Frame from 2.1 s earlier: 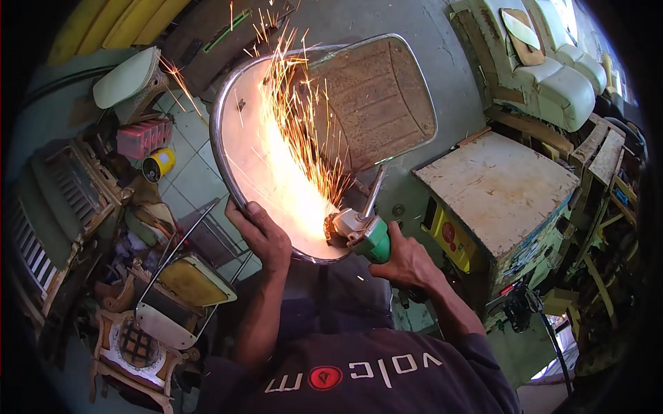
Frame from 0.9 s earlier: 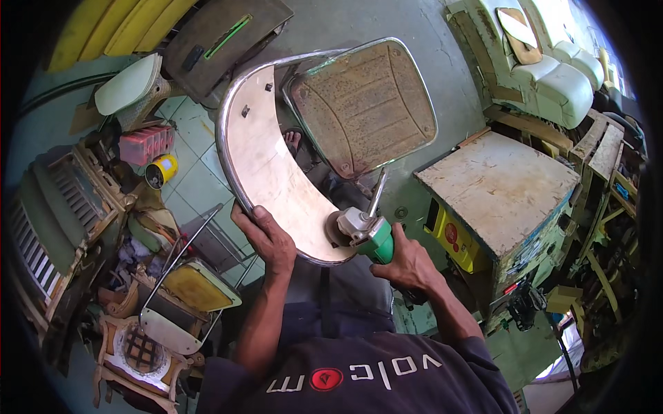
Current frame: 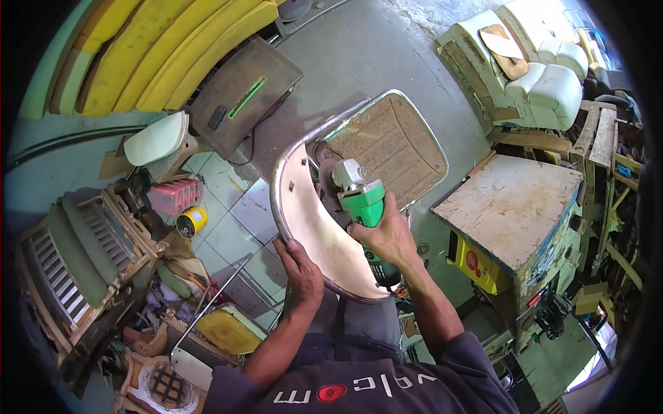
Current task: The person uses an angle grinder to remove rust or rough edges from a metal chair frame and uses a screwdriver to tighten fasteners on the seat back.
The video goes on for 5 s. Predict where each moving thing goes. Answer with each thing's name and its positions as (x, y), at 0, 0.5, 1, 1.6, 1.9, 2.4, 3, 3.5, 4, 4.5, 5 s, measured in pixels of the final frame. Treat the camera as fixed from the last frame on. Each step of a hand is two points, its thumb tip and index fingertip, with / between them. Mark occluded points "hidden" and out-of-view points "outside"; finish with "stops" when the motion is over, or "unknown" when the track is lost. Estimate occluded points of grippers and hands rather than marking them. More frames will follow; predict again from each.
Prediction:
metal folding chair with rusty seat: (357, 191) (369, 193) (372, 191) (382, 219) (382, 230) (387, 231) stops
green angle grinder: (365, 207) (433, 239) (459, 293) (404, 307) (401, 315) (411, 309) stops
left hand: (290, 241)/(290, 233) (314, 250)/(320, 235) (348, 142)/(335, 145) (347, 208)/(332, 195) (355, 230)/(338, 219) stops
right hand: (355, 231)/(379, 205) (422, 256)/(439, 234) (443, 302)/(460, 288) (388, 322)/(416, 306) (391, 330)/(413, 318) (406, 324)/(422, 309) (403, 328)/(417, 311) (403, 328)/(419, 313) stops

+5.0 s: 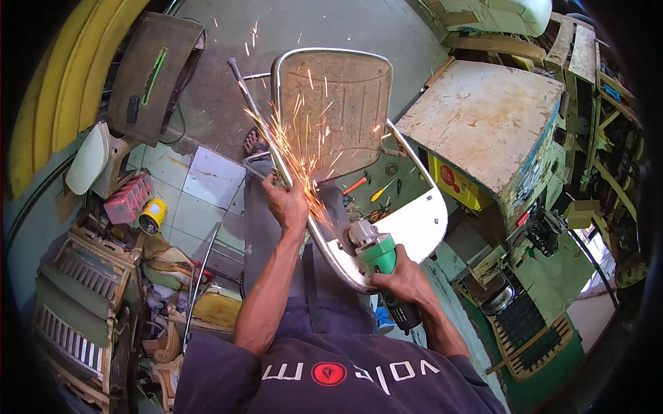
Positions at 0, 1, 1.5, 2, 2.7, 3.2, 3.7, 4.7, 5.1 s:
right hand: (373, 280)/(395, 258) (370, 279)/(389, 258) (370, 279)/(390, 255) (370, 276)/(387, 252) (368, 277)/(387, 251) (368, 277)/(387, 251) (367, 277)/(386, 251) (365, 276)/(382, 250) (365, 273)/(384, 246)

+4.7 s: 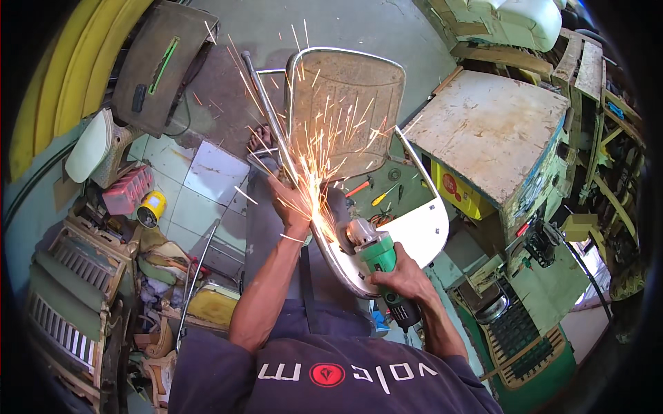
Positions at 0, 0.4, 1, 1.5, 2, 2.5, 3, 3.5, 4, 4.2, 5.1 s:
green angle grinder: (379, 256) (379, 255) (374, 252) (373, 252) (373, 252) (373, 253) (374, 253) (374, 253) (373, 251) (376, 255) (387, 273)

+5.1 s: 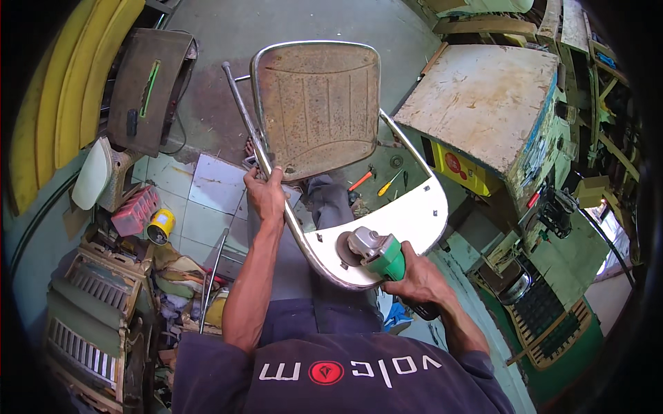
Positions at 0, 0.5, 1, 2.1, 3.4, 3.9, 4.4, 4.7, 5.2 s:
green angle grinder: (387, 261) (400, 249) (456, 220) (459, 221) (449, 189) (448, 187) (445, 189) (466, 186) (446, 172)
left hand: (279, 168)/(260, 169) (274, 165)/(256, 168) (271, 164)/(252, 166) (273, 165)/(254, 167) (272, 166)/(253, 167) (277, 167)/(257, 167) (273, 167)/(254, 167) (259, 164)/(243, 165) (254, 166)/(237, 166)
right hand: (388, 288)/(401, 257) (400, 275)/(418, 247) (456, 242)/(471, 220) (461, 243)/(474, 222) (455, 213)/(465, 191) (456, 210)/(466, 190) (457, 208)/(463, 190) (462, 209)/(480, 192) (439, 192)/(459, 178)

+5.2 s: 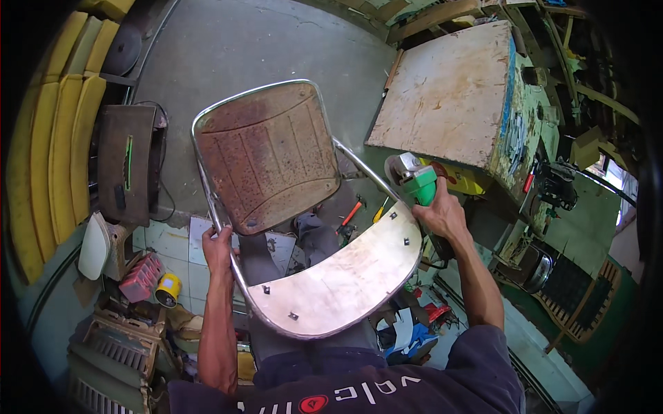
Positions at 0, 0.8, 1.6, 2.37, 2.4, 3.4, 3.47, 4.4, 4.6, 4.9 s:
metal folding chair with rusty seat: (287, 204) (280, 203) (298, 152) (296, 149) (295, 149) (291, 150) (292, 150) (287, 147) stops
green angle grinder: (421, 187) (417, 189) (353, 207) (348, 201) (348, 201) (341, 197) (343, 196) (361, 175) stops
left hand: (229, 225)/(216, 227) (218, 262)/(210, 243) (298, 280)/(303, 244) (290, 268)/(295, 245) (290, 268)/(294, 245) (285, 268)/(288, 246) (286, 268)/(289, 246) (290, 270)/(290, 249) (291, 272)/(292, 249) (294, 275)/(287, 253)
right hand: (417, 210)/(438, 188) (411, 206)/(428, 191) (354, 215)/(347, 203) (351, 211)/(342, 198) (351, 211)/(342, 198) (344, 208)/(341, 195) (345, 207)/(343, 193) (364, 184)/(353, 178) stops

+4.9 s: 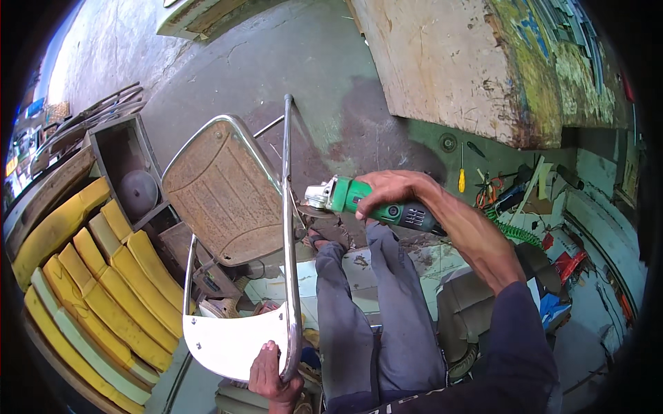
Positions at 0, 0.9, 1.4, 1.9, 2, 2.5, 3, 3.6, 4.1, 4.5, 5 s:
metal folding chair with rusty seat: (237, 242) (233, 254) (238, 256) (239, 255) (239, 254) (237, 256) (237, 256) (238, 263) (235, 266) (232, 271) (232, 274)
green angle grinder: (359, 198) (358, 185) (327, 204) (347, 230) (345, 231) (347, 238) (340, 236) (329, 233) (314, 211) (327, 236) (332, 253)
left hand: (285, 361)/(272, 347) (272, 378)/(262, 357) (278, 371)/(266, 358) (281, 372)/(266, 358) (282, 372)/(265, 357) (277, 369)/(264, 357) (276, 369)/(263, 357) (279, 371)/(266, 357) (286, 372)/(269, 357) (287, 379)/(271, 355) (287, 379)/(273, 355)
right hand: (359, 218)/(358, 206) (362, 208)/(370, 179) (339, 222)/(340, 192) (345, 248)/(356, 219) (344, 252)/(355, 223) (342, 258)/(352, 232) (349, 256)/(357, 228) (346, 254)/(345, 216) (332, 231)/(337, 201) (345, 260)/(347, 225) (350, 277)/(349, 246)

